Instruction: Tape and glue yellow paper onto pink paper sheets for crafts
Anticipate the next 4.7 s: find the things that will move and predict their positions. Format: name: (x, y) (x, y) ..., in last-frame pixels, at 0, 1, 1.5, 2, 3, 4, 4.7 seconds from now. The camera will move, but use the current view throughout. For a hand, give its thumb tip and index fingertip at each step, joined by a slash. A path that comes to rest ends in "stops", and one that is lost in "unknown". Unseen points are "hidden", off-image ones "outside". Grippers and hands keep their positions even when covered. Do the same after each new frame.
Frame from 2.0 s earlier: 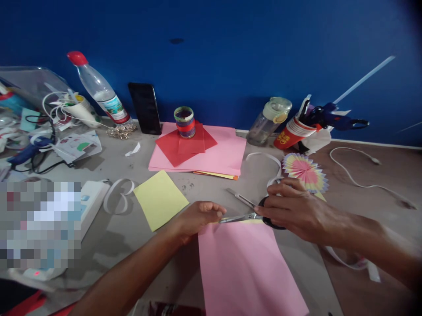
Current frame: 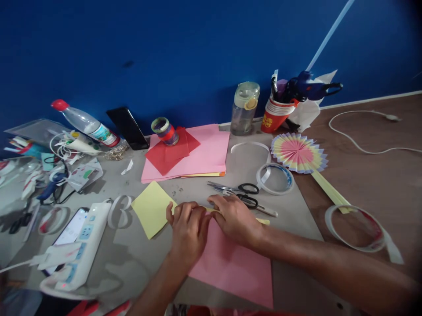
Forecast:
pink sheet with yellow edge strip: (234, 256) (234, 247) (230, 244) (231, 244) (232, 245) (230, 251) (229, 242)
left hand: (205, 212)/(206, 212) (181, 205)/(187, 202) (177, 204)/(178, 201) (206, 238)/(209, 227) (217, 254)/(216, 222) (207, 256)/(206, 228) (209, 253)/(214, 235)
right hand: (215, 210)/(209, 201) (220, 208)/(217, 212) (219, 211)/(216, 214) (217, 215)/(216, 216) (248, 239)/(236, 225) (273, 239)/(261, 236) (305, 160)/(297, 155)

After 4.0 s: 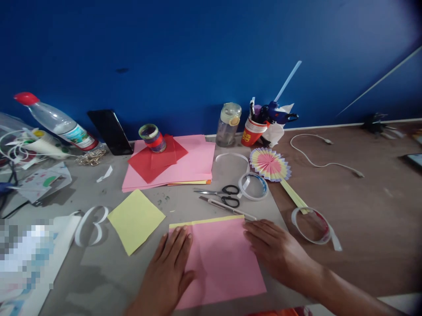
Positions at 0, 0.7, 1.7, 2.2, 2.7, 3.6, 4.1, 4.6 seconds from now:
pink sheet with yellow edge strip: (215, 260) (214, 251) (212, 250) (217, 248) stops
stack of colored tape rolls: (152, 138) (152, 138) (152, 138) (152, 138) (152, 138) (144, 123) (156, 122) (162, 131)
left hand: (194, 267)/(193, 237) (197, 263)/(202, 243) (202, 269)/(209, 257) (187, 264)/(195, 250) (191, 245)/(194, 230) (178, 170)/(168, 154) (166, 153)/(170, 156) unknown
right hand: (255, 241)/(244, 240) (276, 171)/(270, 166) (252, 199)/(251, 201) (242, 194)/(236, 188) (165, 151)/(164, 141) (135, 122)/(143, 103) (149, 119)/(158, 102) (156, 128)/(163, 112)

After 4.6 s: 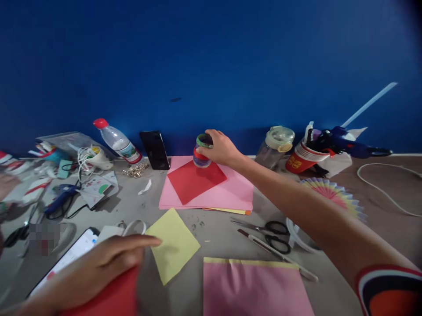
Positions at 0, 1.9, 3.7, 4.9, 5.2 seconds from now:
stack of colored tape rolls: (202, 151) (194, 162) stops
red paper square: hidden (202, 242) (240, 278) stops
black smartphone: (155, 150) (155, 150) (151, 146) (229, 237) (227, 240)
right hand: (198, 149)/(204, 132) (208, 205)/(205, 180) (200, 206)/(189, 192) unknown

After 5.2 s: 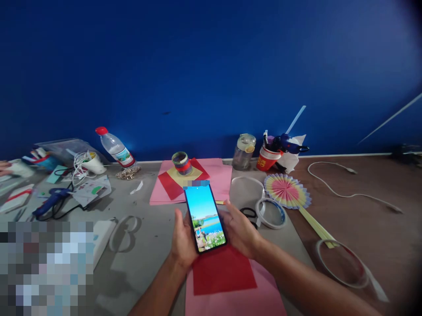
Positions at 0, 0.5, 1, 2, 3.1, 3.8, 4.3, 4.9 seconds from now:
right hand: (221, 201)/(202, 212) (212, 226)/(203, 217) (209, 228)/(204, 220) (213, 237)/(206, 220) (216, 234)/(206, 219) (233, 187)/(223, 197) (211, 181)/(215, 195) (219, 233)/(207, 214)

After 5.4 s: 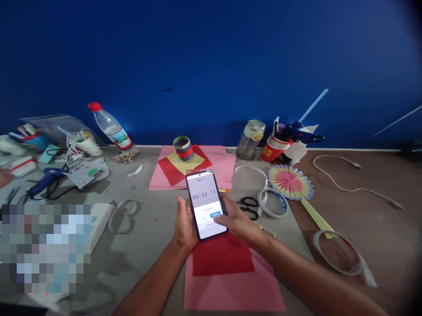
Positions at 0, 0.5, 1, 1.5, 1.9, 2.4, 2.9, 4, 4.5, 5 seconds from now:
left hand: (179, 195)/(202, 187) (180, 195)/(201, 187) (180, 195)/(201, 188) (178, 194)/(202, 189) (182, 194)/(204, 189) (179, 194)/(202, 189) (180, 193)/(203, 189) (188, 197)/(213, 195) (186, 196)/(210, 193) (185, 196)/(209, 193)
right hand: (215, 219)/(209, 199) (215, 216)/(210, 199) (218, 219)/(210, 198) (218, 203)/(210, 195) (216, 203)/(209, 195) (221, 211)/(207, 194) (216, 205)/(211, 195) (220, 176)/(221, 192) (213, 190)/(213, 195) (214, 192)/(211, 193)

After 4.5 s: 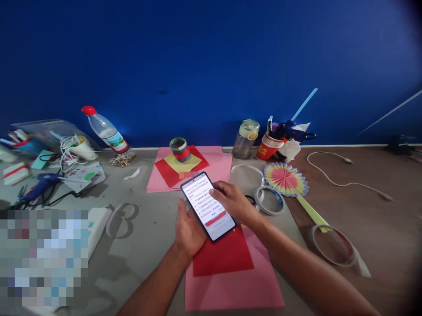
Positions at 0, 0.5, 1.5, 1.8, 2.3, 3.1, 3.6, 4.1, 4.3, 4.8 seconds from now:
right hand: (210, 191)/(210, 195) (211, 192)/(209, 193) (211, 196)/(206, 191) (213, 200)/(205, 191) (209, 195)/(206, 192) (212, 197)/(206, 191) (214, 197)/(205, 188) (211, 193)/(208, 192) (210, 190)/(208, 193) (214, 200)/(206, 190)

